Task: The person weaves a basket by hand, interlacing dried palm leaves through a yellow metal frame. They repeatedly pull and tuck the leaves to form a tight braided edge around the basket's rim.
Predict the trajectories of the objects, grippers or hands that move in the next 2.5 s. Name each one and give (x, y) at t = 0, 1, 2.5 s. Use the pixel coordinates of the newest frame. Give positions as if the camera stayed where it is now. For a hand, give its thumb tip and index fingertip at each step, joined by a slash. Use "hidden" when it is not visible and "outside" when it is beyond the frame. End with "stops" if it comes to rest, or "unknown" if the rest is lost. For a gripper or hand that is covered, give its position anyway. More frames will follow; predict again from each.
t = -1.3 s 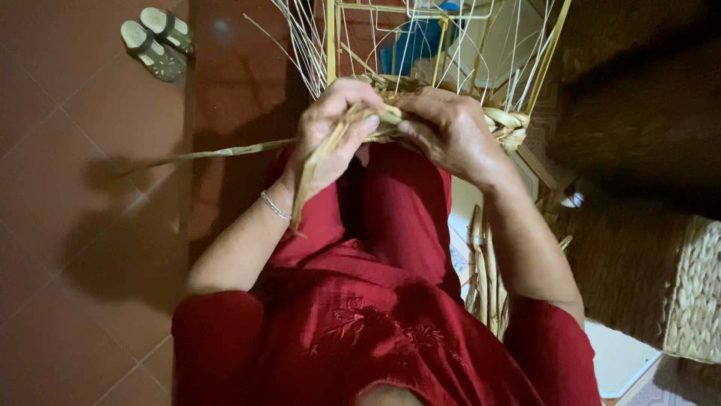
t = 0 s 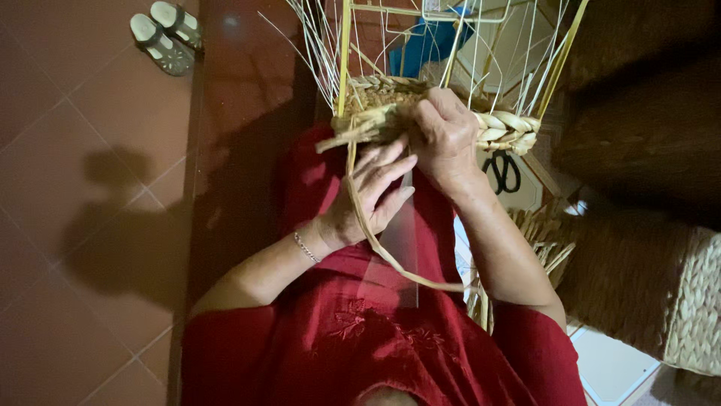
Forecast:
dried palm leaf strands: (366, 129) (374, 145) (362, 145)
left hand: (412, 191)/(415, 159) (365, 174)/(362, 161) (385, 102)/(362, 76)
right hand: (408, 117)/(410, 114) (398, 125)/(391, 108) (380, 121)/(391, 118)

